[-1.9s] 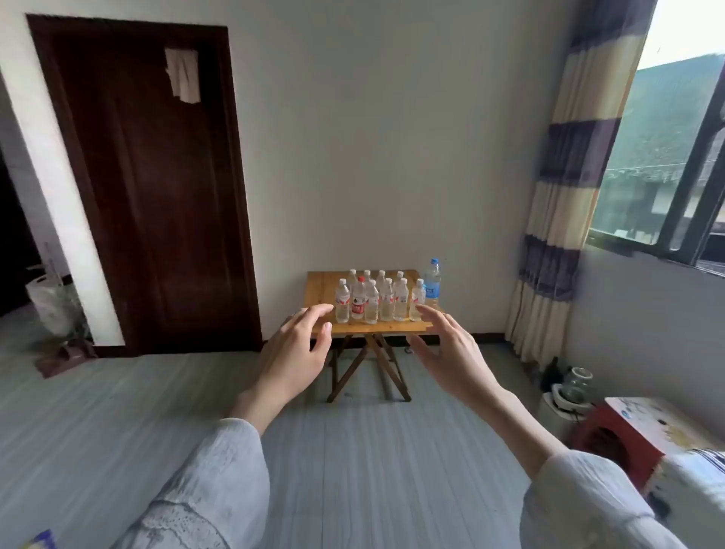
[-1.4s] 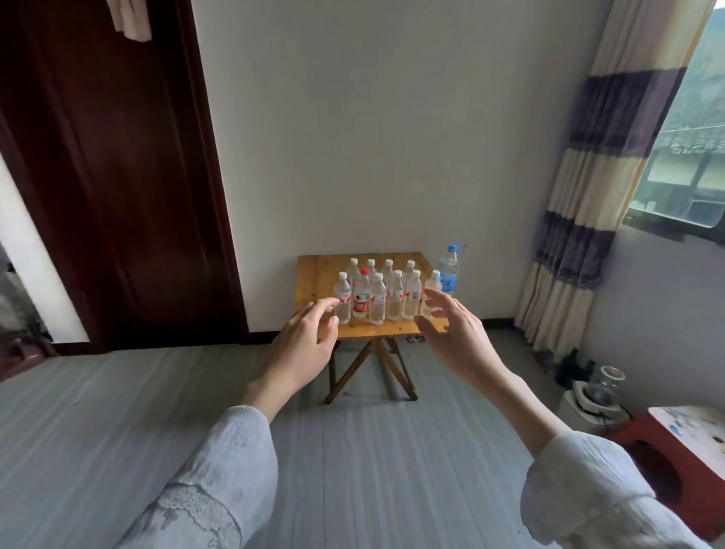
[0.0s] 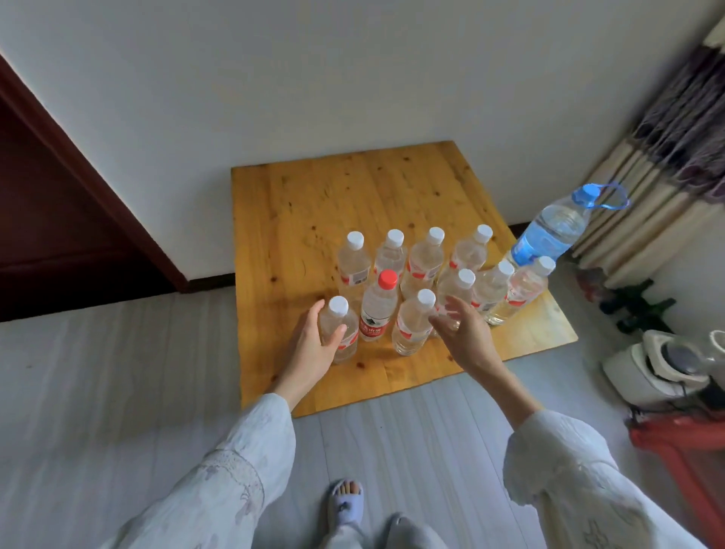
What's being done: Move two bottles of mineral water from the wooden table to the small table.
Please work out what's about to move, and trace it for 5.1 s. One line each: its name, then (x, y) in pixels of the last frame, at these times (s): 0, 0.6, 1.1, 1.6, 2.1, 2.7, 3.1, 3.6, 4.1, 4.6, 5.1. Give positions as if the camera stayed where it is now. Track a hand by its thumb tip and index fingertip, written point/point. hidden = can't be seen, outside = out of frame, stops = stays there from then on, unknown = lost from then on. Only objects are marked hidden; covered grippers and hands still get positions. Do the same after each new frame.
white-capped water bottle: (340, 332) (343, 332) (446, 407) hidden hidden hidden hidden hidden hidden hidden hidden
white-capped water bottle: (413, 323) (413, 325) (516, 437) outside hidden hidden hidden hidden hidden hidden hidden
left hand: (343, 324)/(324, 296) (344, 316)/(339, 299) (467, 356)/(465, 352) unknown
right hand: (429, 316)/(444, 295) (419, 309)/(430, 295) (570, 430)/(574, 419) unknown

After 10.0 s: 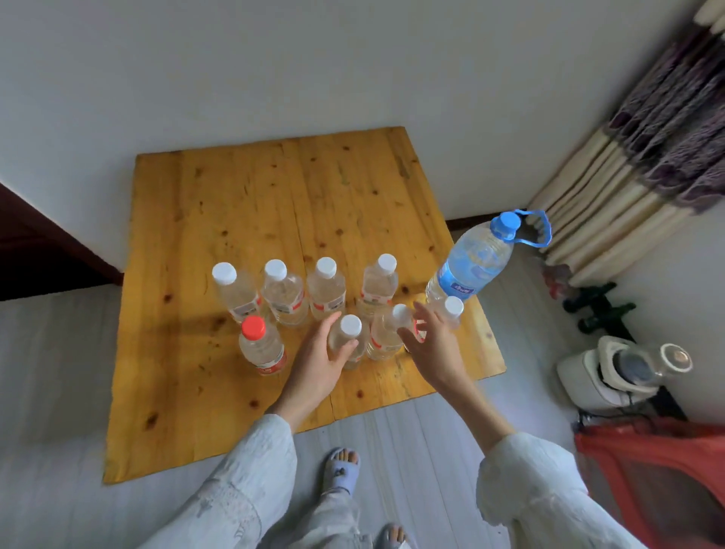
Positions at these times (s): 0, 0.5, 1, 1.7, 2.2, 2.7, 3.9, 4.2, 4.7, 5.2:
white-capped water bottle: (347, 340) (356, 340) (448, 439) hidden hidden hidden hidden hidden hidden hidden
white-capped water bottle: (387, 332) (391, 332) (492, 471) hidden hidden hidden hidden hidden hidden hidden
left hand: (354, 337)/(344, 309) (363, 330)/(362, 309) (519, 441)/(497, 404) unknown
right hand: (400, 327)/(413, 302) (388, 321)/(403, 304) (533, 479)/(546, 472) unknown

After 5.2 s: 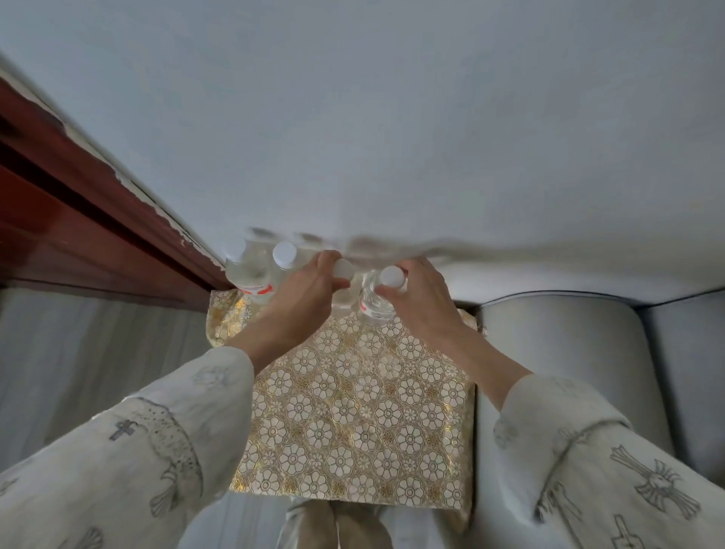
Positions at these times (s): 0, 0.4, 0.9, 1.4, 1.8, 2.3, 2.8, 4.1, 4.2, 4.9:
left hand: (343, 278)/(337, 255) (343, 263)/(333, 238) (177, 516)/(181, 469) unknown
right hand: (375, 284)/(390, 268) (365, 277)/(387, 254) (266, 486)/(283, 418) unknown

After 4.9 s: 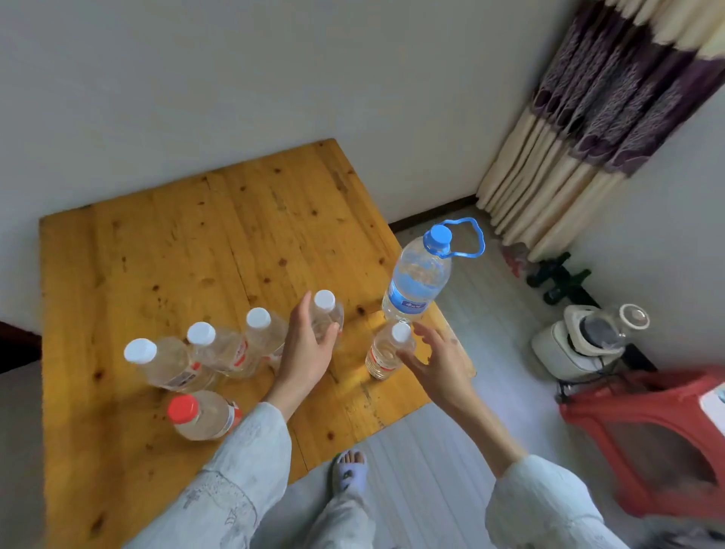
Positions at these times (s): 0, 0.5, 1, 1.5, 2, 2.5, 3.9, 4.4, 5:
white-capped water bottle: (326, 317) (332, 319) (503, 452) outside hidden hidden hidden hidden hidden
white-capped water bottle: (389, 350) (392, 348) (563, 504) outside hidden hidden hidden hidden hidden
left hand: (334, 320)/(310, 287) (342, 307)/(334, 292) (572, 449)/(527, 398) outside unknown
right hand: (398, 346)/(412, 319) (392, 341)/(401, 323) (614, 505)/(611, 488) unknown

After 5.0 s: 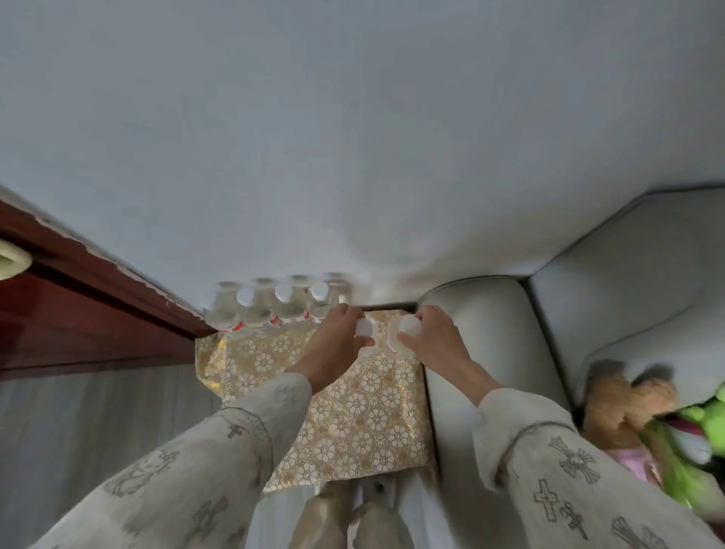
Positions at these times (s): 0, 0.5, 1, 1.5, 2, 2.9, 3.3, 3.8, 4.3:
white-capped water bottle: (364, 336) (367, 286) (363, 283) (326, 340) hidden hidden hidden hidden hidden
white-capped water bottle: (403, 335) (396, 293) (392, 285) (363, 336) hidden hidden hidden hidden hidden
left hand: (373, 335)/(362, 313) (366, 294)/(353, 281) (363, 292)/(346, 272) (196, 516)/(194, 493) unknown
right hand: (399, 331)/(415, 321) (388, 291)/(401, 288) (381, 286)/(391, 283) (221, 460)/(225, 456) unknown

